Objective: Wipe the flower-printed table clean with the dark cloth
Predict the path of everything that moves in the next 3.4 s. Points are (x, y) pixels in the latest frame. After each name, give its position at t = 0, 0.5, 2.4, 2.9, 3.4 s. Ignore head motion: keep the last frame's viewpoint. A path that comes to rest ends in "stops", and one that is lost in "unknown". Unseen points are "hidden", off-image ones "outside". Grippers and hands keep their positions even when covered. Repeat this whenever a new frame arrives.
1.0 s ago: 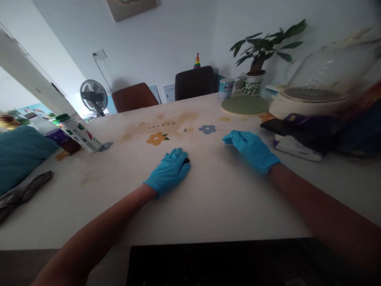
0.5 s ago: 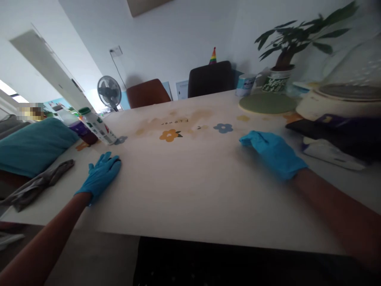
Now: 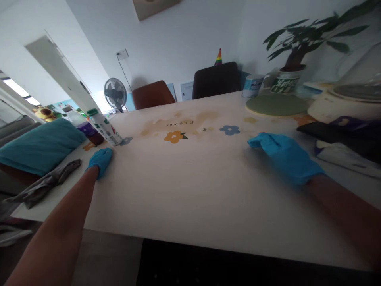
small dark cloth: hidden hidden (109, 165) (171, 173) (224, 184)

